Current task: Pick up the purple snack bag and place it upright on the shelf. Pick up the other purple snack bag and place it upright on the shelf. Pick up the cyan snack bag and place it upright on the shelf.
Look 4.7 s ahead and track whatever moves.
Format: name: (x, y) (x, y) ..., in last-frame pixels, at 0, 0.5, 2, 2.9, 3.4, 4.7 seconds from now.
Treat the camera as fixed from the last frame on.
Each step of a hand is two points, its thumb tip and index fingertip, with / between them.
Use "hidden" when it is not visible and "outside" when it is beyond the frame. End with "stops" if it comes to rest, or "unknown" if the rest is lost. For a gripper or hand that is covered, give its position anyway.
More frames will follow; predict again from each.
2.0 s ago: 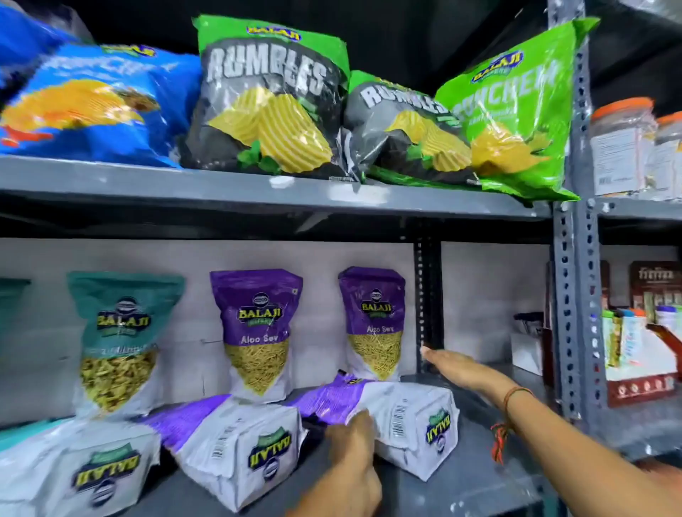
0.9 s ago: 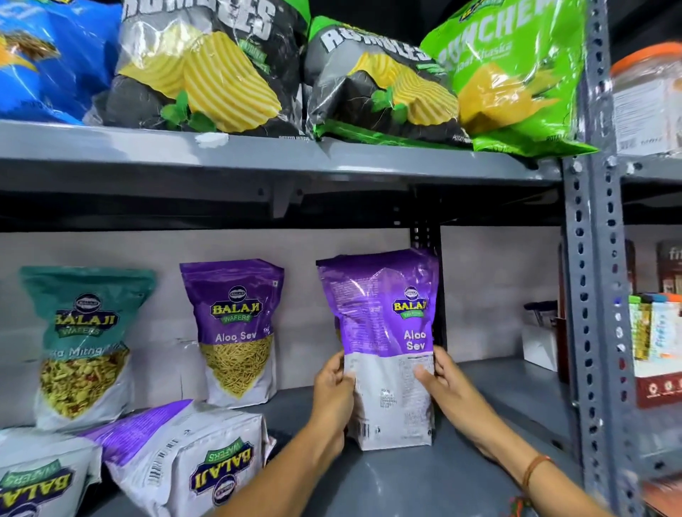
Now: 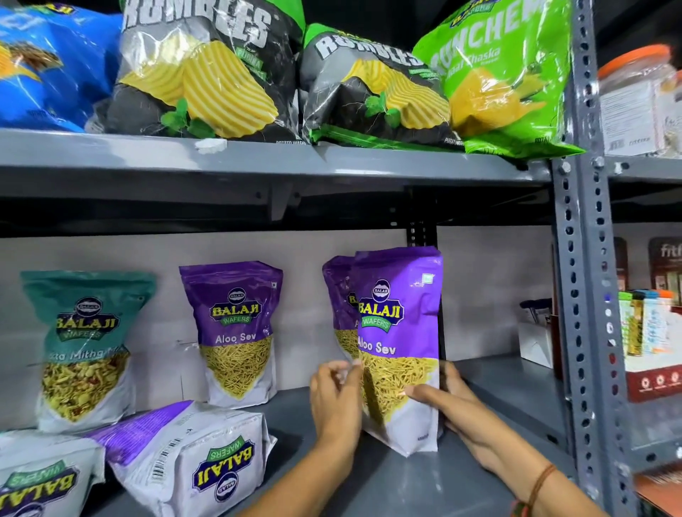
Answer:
purple Balaji Aloo Sev snack bag: (397, 348) (396, 345) (412, 342) stops
purple Balaji Aloo Sev snack bag: (181, 453) (181, 453) (223, 347) (228, 370) (241, 361) (231, 365)
cyan Balaji Khatta Mitha Mix snack bag: (45, 474) (45, 474) (45, 474) (45, 474) (45, 474) (98, 498)
left hand: (358, 364)/(352, 369) (410, 409)/(367, 373) (190, 392)/(203, 365) (202, 415)/(218, 428) (208, 381)/(216, 388) outside
right hand: (404, 392)/(415, 369) (439, 390)/(426, 388) (237, 389)/(251, 340) (200, 435)/(251, 392) (278, 422)/(264, 403) (2, 441)/(12, 478)

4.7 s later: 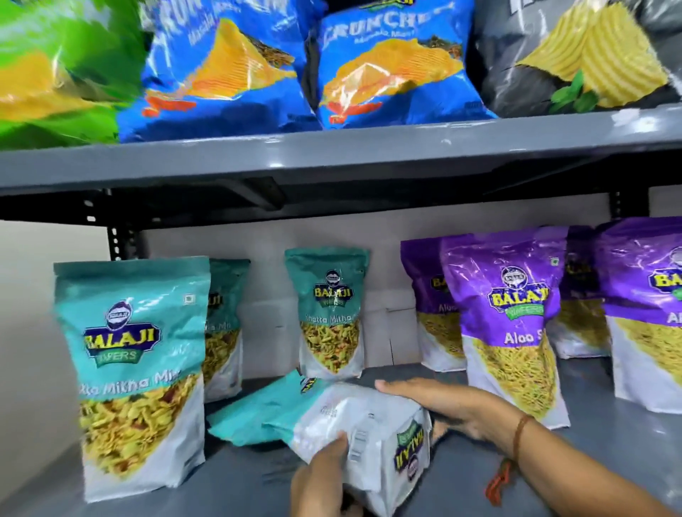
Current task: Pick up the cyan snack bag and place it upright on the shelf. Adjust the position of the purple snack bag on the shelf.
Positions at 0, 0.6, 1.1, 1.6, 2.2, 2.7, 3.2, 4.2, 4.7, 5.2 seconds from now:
cyan Balaji Khatta Mitha Mix snack bag: (336, 435) (334, 346) (335, 360) (348, 366) (348, 347) (343, 349) stops
cyan Balaji Khatta Mitha Mix snack bag: (139, 376) (139, 376) (139, 376) (139, 376) (139, 376) (139, 376) (139, 376) (193, 359) (178, 360) (178, 360)
left hand: (333, 449)/(337, 459) (319, 384)/(322, 364) (285, 388)/(314, 384) (327, 417)/(347, 412) (346, 427)/(321, 378) (339, 430)/(314, 380) (335, 448)/(318, 401) (139, 475)/(129, 408) (121, 443)/(66, 387) (494, 420)/(466, 367)
right hand: (372, 385)/(373, 414) (363, 413)/(367, 365) (336, 487)/(362, 415) (336, 427)/(365, 371) (383, 391)/(372, 376) (373, 385)/(373, 364) (364, 416)/(360, 389) (150, 477)/(187, 414) (164, 455)/(211, 374) (548, 326)/(588, 294)

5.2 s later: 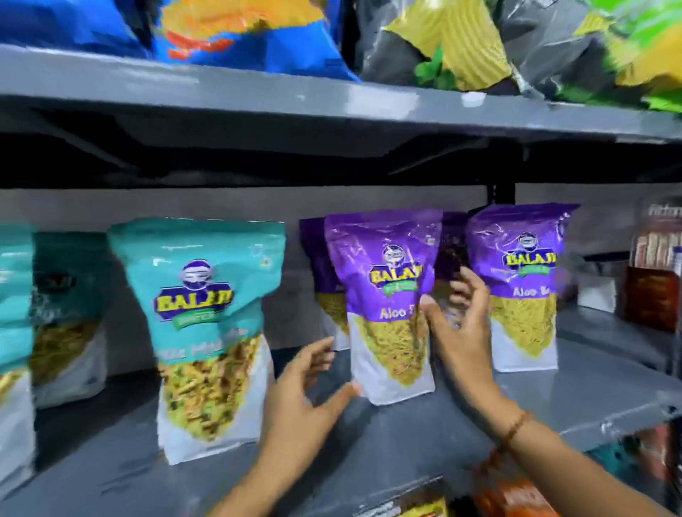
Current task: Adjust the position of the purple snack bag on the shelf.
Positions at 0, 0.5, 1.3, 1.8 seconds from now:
purple Balaji Aloo Sev snack bag: (522, 288) (522, 288) (522, 288) (505, 297)
left hand: (362, 391)/(340, 342) (398, 389)/(376, 353) (511, 357)/(472, 296) (538, 366)/(481, 327)
right hand: (418, 300)/(452, 270) (414, 387)/(407, 338) (519, 314)/(535, 299) (552, 360)/(534, 326)

